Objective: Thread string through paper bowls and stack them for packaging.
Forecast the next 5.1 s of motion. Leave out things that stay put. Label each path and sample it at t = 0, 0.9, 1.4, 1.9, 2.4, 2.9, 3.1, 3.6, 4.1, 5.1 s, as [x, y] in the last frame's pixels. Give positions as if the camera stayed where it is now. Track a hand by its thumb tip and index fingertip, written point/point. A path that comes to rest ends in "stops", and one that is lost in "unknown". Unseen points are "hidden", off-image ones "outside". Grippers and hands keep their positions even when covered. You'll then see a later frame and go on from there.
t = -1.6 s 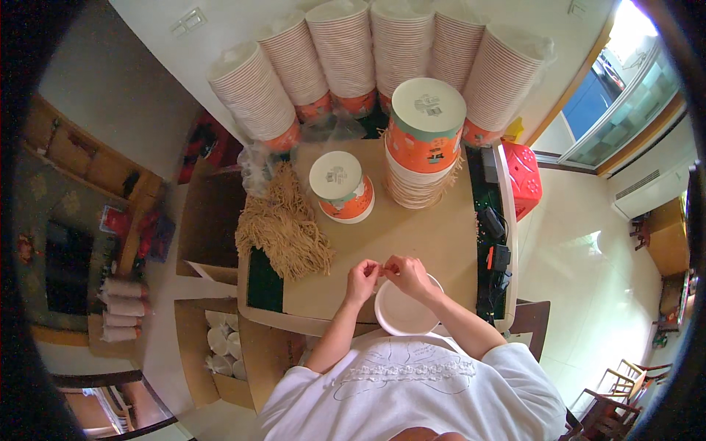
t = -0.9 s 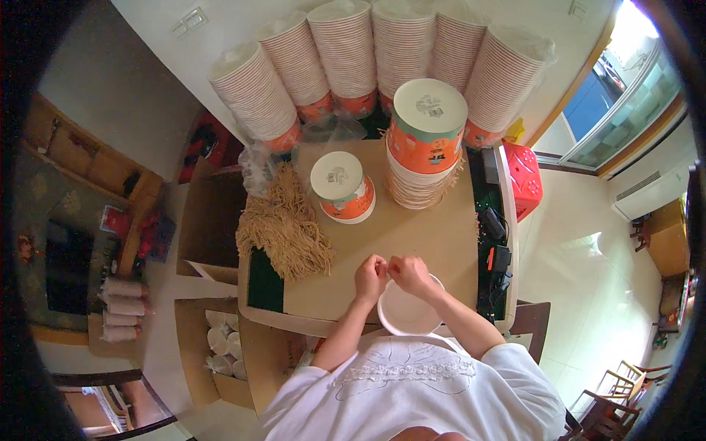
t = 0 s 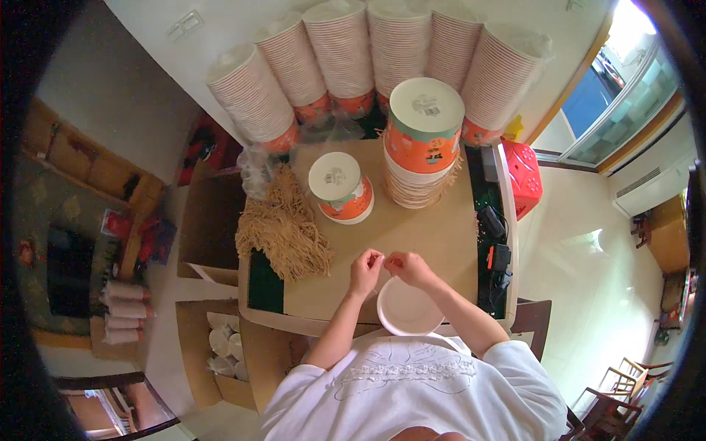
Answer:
tan piece of string: [384, 260] [383, 265] [365, 288] [366, 292] [365, 293] [387, 271] [388, 269] [386, 267] [391, 269] [393, 276]
right hand: [389, 265]/[390, 266] [390, 269]/[390, 267] [393, 272]/[393, 273] [395, 275]/[394, 278] [395, 276]/[395, 279] [393, 266]/[393, 266] [392, 266]/[392, 266] [387, 268]/[389, 267] [392, 271]/[398, 270] [401, 281]/[397, 276]

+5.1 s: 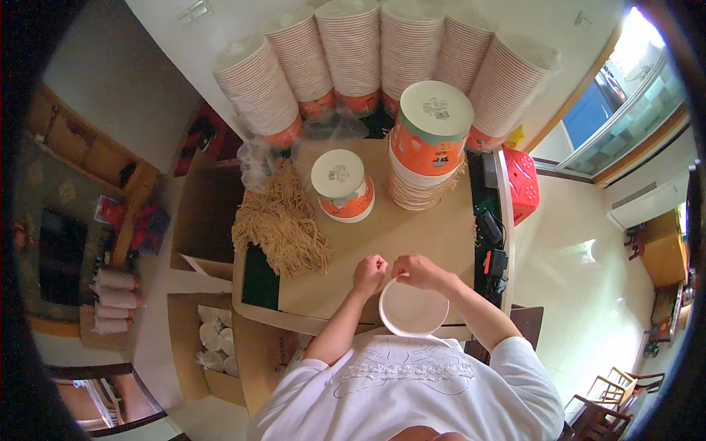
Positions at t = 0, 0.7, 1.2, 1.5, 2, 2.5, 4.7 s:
orange paper bowl with white inside: [414, 305] [417, 307] [411, 270] [417, 261] [420, 269] stops
tan piece of string: [390, 276] [381, 266] [371, 265] [391, 283] [420, 296] [423, 291] [395, 284]
left hand: [385, 264]/[382, 265] [376, 262]/[379, 260] [360, 257]/[361, 256] [376, 286]/[375, 284] [418, 319]/[406, 316] [416, 299]/[416, 294] [390, 285]/[388, 282]
right hand: [400, 281]/[396, 276] [418, 281]/[406, 272] [441, 254]/[441, 249] [444, 272]/[447, 268] [430, 291]/[425, 294] [428, 293]/[421, 298] [399, 289]/[400, 284]

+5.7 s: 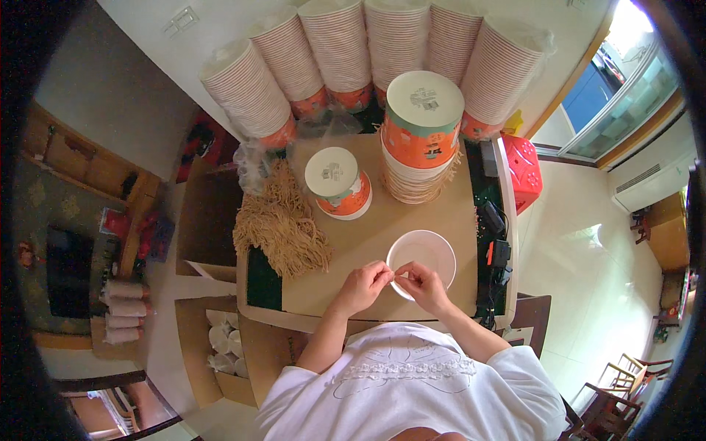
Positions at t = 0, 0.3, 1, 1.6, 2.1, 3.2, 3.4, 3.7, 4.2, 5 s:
orange paper bowl with white inside: [421, 263] [421, 263] [421, 263] [421, 263] [421, 263] [421, 263] [423, 265] [419, 267] [404, 257] [397, 246]
tan piece of string: [395, 277] [395, 277] [397, 277] [402, 276] [396, 279] [419, 298] [421, 293] [425, 290] [425, 282] hidden
left hand: [390, 274]/[388, 276] [391, 275]/[388, 278] [393, 276]/[391, 277] [396, 281]/[401, 274] [395, 277]/[397, 279] [380, 265]/[373, 259] [387, 265]/[380, 254] [390, 269]/[383, 259] [371, 266]/[372, 257] [368, 275]/[355, 281]
right hand: [399, 280]/[399, 276] [398, 281]/[398, 277] [400, 281]/[400, 278] [405, 276]/[403, 279] [404, 282]/[403, 279] [383, 336]/[382, 332] [383, 336]/[381, 332] [385, 333]/[384, 328] [388, 324]/[387, 318] [430, 276]/[435, 271]

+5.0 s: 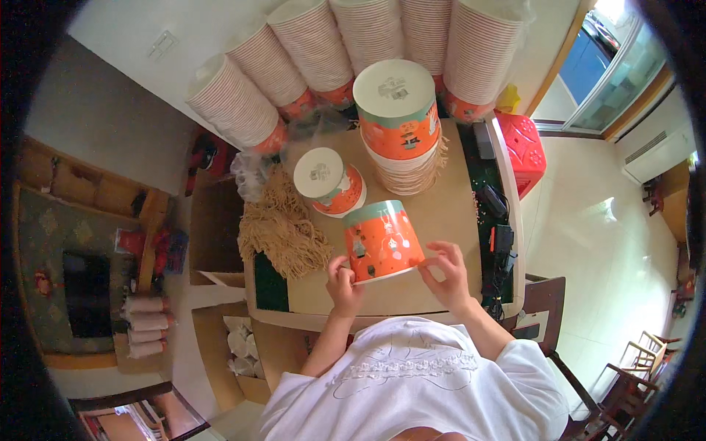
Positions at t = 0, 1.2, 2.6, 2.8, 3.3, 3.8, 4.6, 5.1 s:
orange paper bowl with white inside: [382, 241] [375, 246] [393, 255] [397, 264] [395, 273] [417, 275] stops
tan piece of string: hidden hidden [396, 300] [401, 304] [398, 288] [397, 260] [390, 266] [395, 263]
left hand: [363, 271]/[351, 278] [367, 273]/[361, 282] [384, 276]/[377, 266] [385, 276]/[379, 266] [384, 277]/[383, 268] [384, 263]/[385, 255] [387, 266]/[389, 254] [389, 261]/[394, 256]
right hand: [423, 269]/[427, 264] [402, 286]/[405, 281] [402, 294]/[403, 289] [404, 295]/[403, 289] [403, 289]/[402, 284] [397, 266]/[397, 264] [394, 260]/[394, 262] [400, 263]/[398, 263]

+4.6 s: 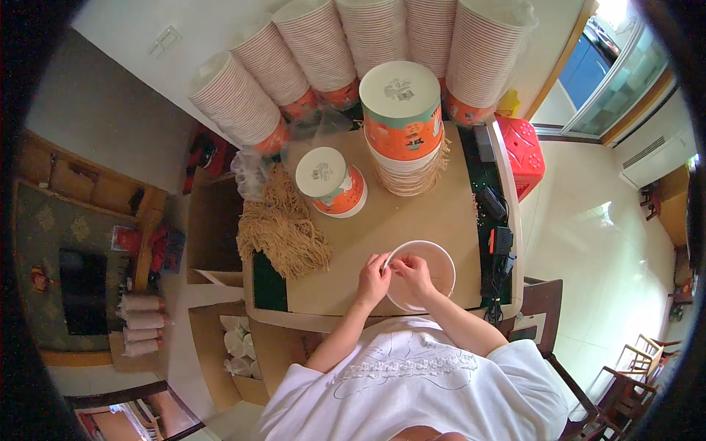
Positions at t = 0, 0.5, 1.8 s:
right hand: [395, 261]/[395, 263] [400, 263]/[399, 264] [405, 273]/[406, 271]

